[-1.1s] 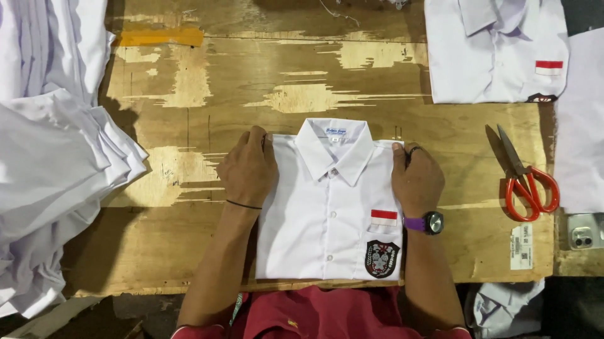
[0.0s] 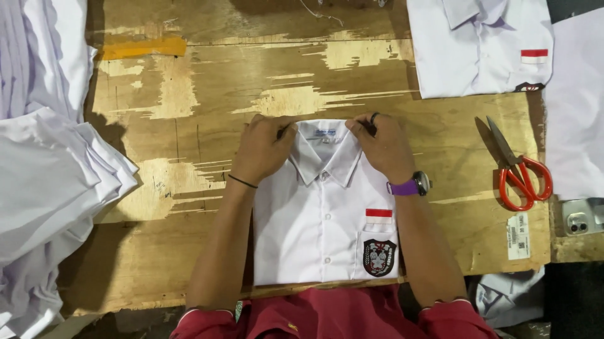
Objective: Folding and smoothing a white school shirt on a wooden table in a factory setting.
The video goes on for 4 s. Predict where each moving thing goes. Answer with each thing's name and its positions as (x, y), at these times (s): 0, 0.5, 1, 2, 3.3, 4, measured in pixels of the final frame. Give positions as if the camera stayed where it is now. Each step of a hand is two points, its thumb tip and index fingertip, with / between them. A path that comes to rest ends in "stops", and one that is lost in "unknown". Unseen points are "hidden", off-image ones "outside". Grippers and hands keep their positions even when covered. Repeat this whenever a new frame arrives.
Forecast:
left hand: (292, 130)/(295, 131) (295, 127)/(293, 116) (294, 135)/(291, 131) (286, 137)/(292, 126) (291, 141)/(292, 132) (269, 154)/(253, 136)
right hand: (350, 120)/(349, 127) (354, 120)/(352, 122) (302, 124)/(302, 117) (302, 122)/(300, 118) (309, 126)/(318, 115) (387, 147)/(397, 146)

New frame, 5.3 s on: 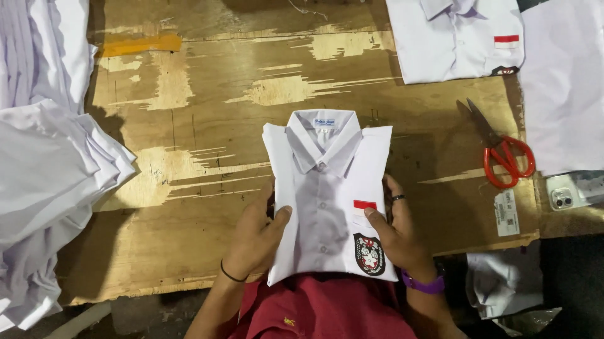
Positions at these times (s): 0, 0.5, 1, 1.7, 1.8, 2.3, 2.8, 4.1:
folded white school shirt with badge: (326, 198) (322, 192) (306, 127) (305, 91) (312, 83) (463, 13) (462, 28) (465, 26)
left hand: (291, 203)/(277, 176) (264, 180)/(261, 188) (228, 116)/(235, 123) (244, 77)/(240, 82) (248, 64)/(248, 67) outside (413, 20)/(397, 7) (443, 2)/outside
right hand: (367, 212)/(381, 177) (375, 179)/(381, 170) (380, 109)/(379, 92) (353, 68)/(358, 67) (366, 58)/(365, 58) outside (518, 9)/(518, 12) outside

